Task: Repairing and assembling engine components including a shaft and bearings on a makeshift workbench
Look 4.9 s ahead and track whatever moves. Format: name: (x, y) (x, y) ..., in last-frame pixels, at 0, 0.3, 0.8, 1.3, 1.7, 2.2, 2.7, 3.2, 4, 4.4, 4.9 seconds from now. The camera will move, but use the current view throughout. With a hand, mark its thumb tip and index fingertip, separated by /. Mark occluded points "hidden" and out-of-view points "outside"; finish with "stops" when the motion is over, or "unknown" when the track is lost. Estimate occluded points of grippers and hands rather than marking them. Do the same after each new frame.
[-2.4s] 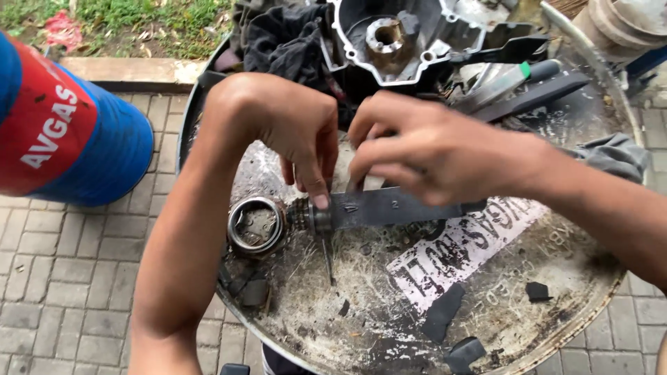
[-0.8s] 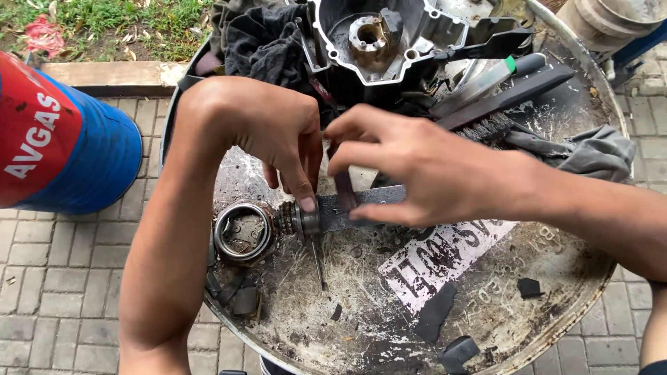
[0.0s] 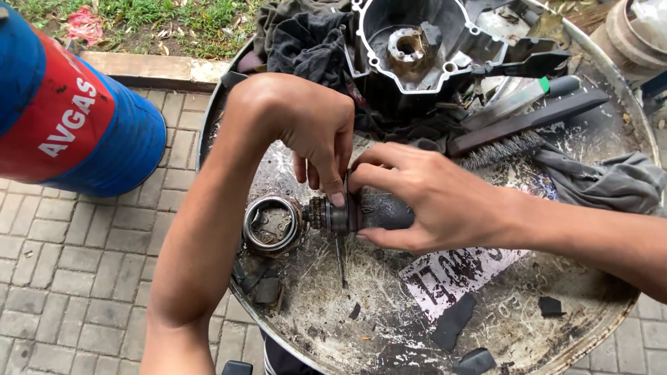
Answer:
folded dark maroon sandpaper: (354, 210) (361, 218) (358, 232) (357, 229) (358, 227) (357, 230) (357, 227) (358, 231) (357, 222) (357, 212) (358, 203)
grey metal shaft with flat numbered body: (392, 211) (398, 214) (395, 222) (393, 229) (397, 223) (395, 229) (390, 226) (387, 228) (387, 224) (389, 218) (392, 215)
left hand: (338, 205)/(335, 193) (337, 209)/(334, 193) (338, 211)/(338, 196) (335, 211)/(333, 196) (337, 211)/(335, 196) (334, 215)/(332, 199) (337, 218)/(331, 198) stops
right hand: (361, 236)/(350, 191) (371, 242)/(357, 204) (363, 265)/(358, 222) (361, 262)/(360, 223) (363, 255)/(361, 219) (358, 262)/(357, 223) (355, 256)/(353, 207) (359, 263)/(347, 205) (356, 253)/(351, 193) (355, 242)/(353, 190) (354, 236)/(351, 177)

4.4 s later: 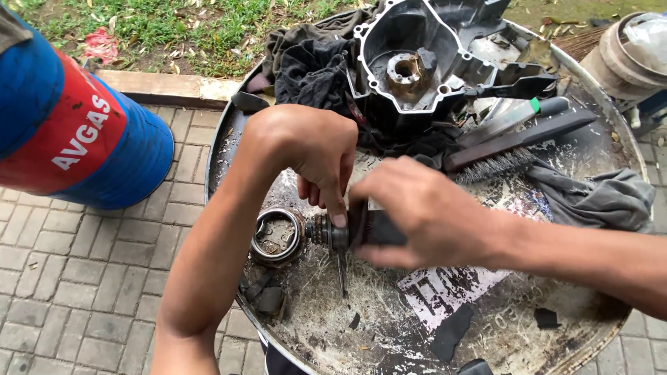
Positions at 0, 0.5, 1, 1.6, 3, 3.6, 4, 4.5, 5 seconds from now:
folded dark maroon sandpaper: (357, 223) (359, 214) (357, 216) (356, 211) (359, 234) (369, 228) (379, 237) (360, 239) (381, 238)
grey metal shaft with flat numbered body: (388, 229) (391, 226) (391, 226) (392, 225) (389, 231) (397, 229) (362, 226) (342, 231) (362, 228)
right hand: (355, 252)/(353, 201) (355, 246)/(352, 190) (354, 251)/(353, 194) (354, 247)/(359, 191) (359, 270)/(355, 216) (365, 251)/(369, 217) (377, 261)/(381, 236) (361, 262)/(347, 229) (380, 266)/(382, 233)

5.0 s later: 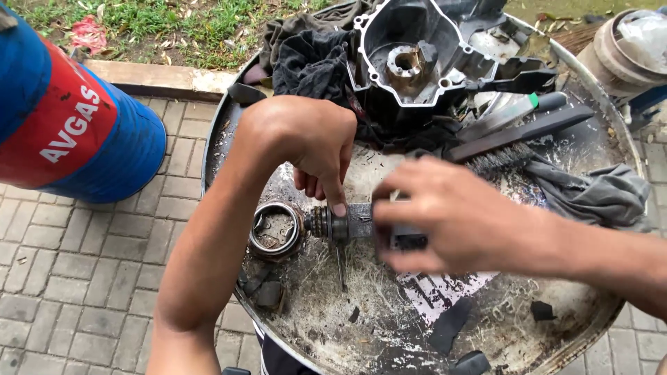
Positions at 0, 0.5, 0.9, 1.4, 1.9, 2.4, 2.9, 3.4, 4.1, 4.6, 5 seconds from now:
folded dark maroon sandpaper: (381, 231) (386, 236) (391, 204) (407, 208) (420, 214) (423, 224) (420, 238) (443, 165) (447, 156) (447, 170) (457, 220)
grey metal shaft with flat numbered body: (363, 221) (366, 222) (379, 221) (394, 219) (403, 221) (402, 220) (395, 221) (408, 221) stops
left hand: (339, 218)/(323, 199) (340, 220)/(323, 199) (340, 219)/(324, 199) (339, 219)/(326, 198) (339, 220)/(324, 198) (338, 219)/(325, 197) (340, 222)/(324, 200) (354, 227)/(342, 204) (389, 232)/(380, 203) (391, 239)/(361, 199) (389, 234)/(364, 203)
right hand: (380, 259)/(382, 226) (384, 267)/(386, 239) (391, 235)/(398, 203) (405, 236)/(415, 200) (425, 246)/(423, 206) (424, 251)/(417, 212) (423, 279)/(414, 232) (431, 192)/(446, 157) (438, 179)/(443, 149) (437, 196)/(447, 162) (444, 248)/(458, 201)

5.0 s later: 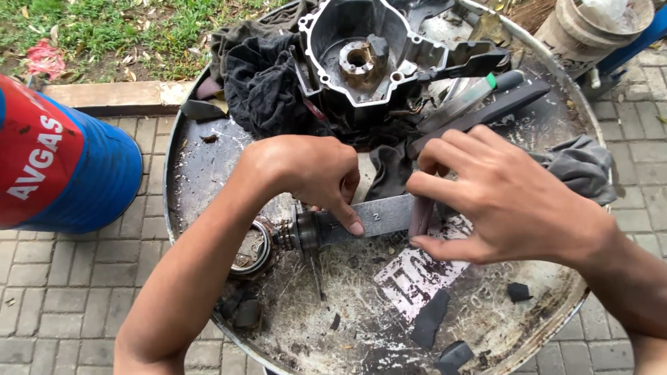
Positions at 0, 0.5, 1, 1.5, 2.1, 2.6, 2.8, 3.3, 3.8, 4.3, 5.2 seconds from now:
folded dark maroon sandpaper: (421, 214) (409, 214) (406, 204) (405, 229) (402, 202) (401, 215) (400, 215) (402, 214) (404, 209) stops
left hand: (358, 236)/(331, 207) (359, 239)/(326, 208) (359, 238)/(330, 208) (358, 238)/(338, 207) (366, 239)/(339, 209) (366, 240)/(339, 199) stops
right hand: (411, 244)/(420, 195) (403, 245)/(409, 205) (408, 237)/(407, 194) (411, 260)/(400, 218) (404, 245)/(363, 182) (400, 246)/(400, 207) (401, 247)/(392, 205) (400, 245)/(393, 204) (402, 245)/(391, 200) (401, 246)/(392, 195) (424, 229)/(414, 208)

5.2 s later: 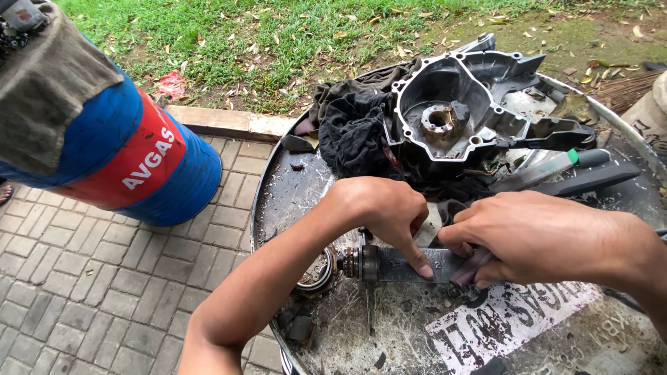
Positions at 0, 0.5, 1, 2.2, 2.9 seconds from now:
folded dark maroon sandpaper: (470, 267) (462, 259) (453, 248) (509, 129) (514, 150)
grey metal shaft with flat numbered body: (427, 266) (429, 265) (429, 266) (450, 263) (450, 263)
left hand: (428, 279)/(399, 238) (430, 278)/(397, 236) (429, 279)/(400, 238) (486, 136)/(502, 102) (482, 170)/(482, 149)
right hand: (486, 288)/(478, 265) (472, 267)/(472, 261) (477, 255)/(471, 253) (507, 154)/(530, 121) (539, 161)/(553, 141)

